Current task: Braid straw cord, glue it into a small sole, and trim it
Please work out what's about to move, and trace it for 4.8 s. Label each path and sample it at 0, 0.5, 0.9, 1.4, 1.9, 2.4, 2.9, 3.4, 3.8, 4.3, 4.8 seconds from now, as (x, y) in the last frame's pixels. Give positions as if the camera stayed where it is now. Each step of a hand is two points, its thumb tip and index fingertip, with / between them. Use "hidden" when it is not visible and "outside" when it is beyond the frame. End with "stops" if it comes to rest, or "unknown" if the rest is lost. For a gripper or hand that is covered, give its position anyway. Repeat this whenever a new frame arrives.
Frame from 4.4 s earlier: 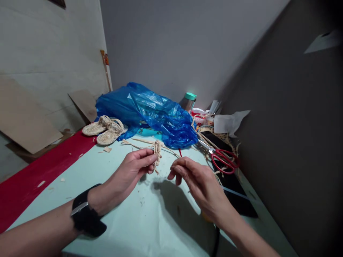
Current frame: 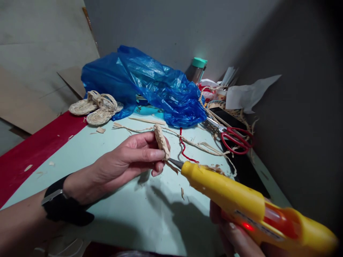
small woven straw sole: (162, 141) (162, 141) (163, 145) (138, 122) (159, 137) (163, 143) (167, 150) (168, 157) (170, 163) (164, 149) (163, 141)
yellow hot glue gun: hidden (247, 208) (233, 187) (221, 171) (217, 176) (230, 171) stops
left hand: (166, 155)/(166, 149) (166, 153)/(167, 148) (168, 157)/(168, 151) (151, 130)/(146, 129) (166, 147)/(164, 143) (171, 154)/(169, 151) (175, 161)/(173, 160) (175, 170)/(174, 168) (168, 171)/(166, 174) (168, 160)/(161, 160) (171, 150)/(167, 151)

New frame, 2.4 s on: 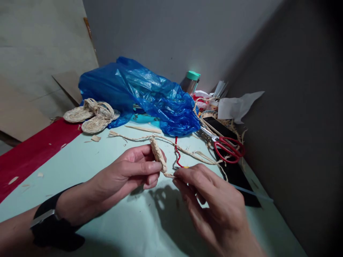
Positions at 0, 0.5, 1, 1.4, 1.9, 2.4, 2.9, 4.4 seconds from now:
small woven straw sole: (158, 155) (163, 162) (164, 168) (165, 174) (160, 159) (159, 152) (159, 164) (152, 176)
left hand: (166, 165)/(164, 162) (169, 173)/(168, 172) (169, 181)/(169, 180) (163, 182)/(160, 186) (164, 171)/(156, 171) (166, 161)/(163, 161) (173, 171)/(169, 164) (164, 159)/(161, 161)
right hand: (184, 182)/(174, 184) (182, 178)/(173, 182) (175, 179)/(177, 186) (170, 182)/(169, 186) (192, 142)/(187, 149) (165, 173)/(167, 170) (170, 179)/(169, 181) (164, 194)/(159, 195)

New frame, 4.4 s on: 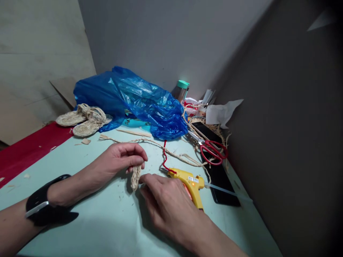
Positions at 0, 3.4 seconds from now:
small woven straw sole: (136, 176) (168, 165)
right hand: (147, 193)/(142, 194) (175, 168)/(170, 168)

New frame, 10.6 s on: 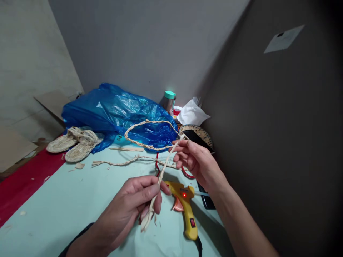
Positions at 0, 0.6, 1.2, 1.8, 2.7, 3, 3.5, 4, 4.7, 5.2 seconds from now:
small woven straw sole: (146, 184) (146, 184) (146, 184) (146, 184) (142, 185) (139, 192) (135, 195) (139, 189) stops
thin braided straw cord: (137, 158) (137, 158) (137, 158) (139, 158) (141, 157) (140, 158) (143, 156) (142, 156) (143, 159) (145, 158)
flat straw strip: (161, 178) (175, 166) (227, 145) hidden hidden hidden hidden hidden hidden hidden
left hand: (163, 183)/(165, 194) (169, 193)/(173, 210) (134, 202)/(141, 198) (106, 166)/(110, 174) (130, 185)/(130, 186) (130, 184)/(126, 189) (134, 187)/(133, 185) (138, 183)/(137, 187) (138, 194)/(136, 187) (137, 195)/(137, 195)
right hand: (184, 142)/(174, 143) (179, 155)/(177, 159) (234, 158)/(230, 160) (168, 167)/(164, 171) (142, 190)/(149, 195) (135, 194)/(143, 200) (130, 197)/(139, 200) (134, 192)/(142, 196) (131, 196)/(139, 200) (133, 197)/(141, 203)

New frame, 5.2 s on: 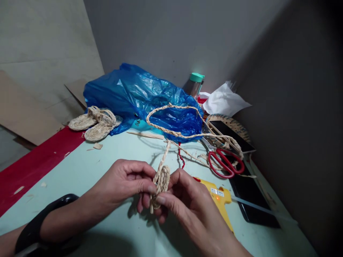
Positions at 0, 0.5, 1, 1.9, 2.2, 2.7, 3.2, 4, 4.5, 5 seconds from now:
small woven straw sole: (162, 184) (161, 184) (160, 189) (153, 194) (152, 191) (153, 179) (154, 175) (155, 177) (124, 146) (114, 148)
thin braided straw cord: (168, 145) (168, 146) (169, 151) (170, 183) (170, 179) (162, 169) (160, 160) (157, 164) (163, 145) (144, 224)
left hand: (161, 188)/(160, 188) (159, 188)/(162, 186) (158, 195)/(158, 196) (148, 191)/(145, 204) (150, 190)/(150, 200) (151, 181)/(152, 185) (155, 177)/(157, 181) (163, 180)/(163, 168) (136, 145)/(132, 150) (154, 184)/(151, 194)
right hand: (157, 191)/(166, 199) (155, 192)/(164, 200) (152, 204)/(165, 205) (182, 183)/(174, 188) (184, 187)/(177, 185) (180, 191)/(169, 168) (174, 193)/(165, 159) (169, 194)/(164, 157) (192, 170)/(180, 160) (163, 226)/(153, 215)

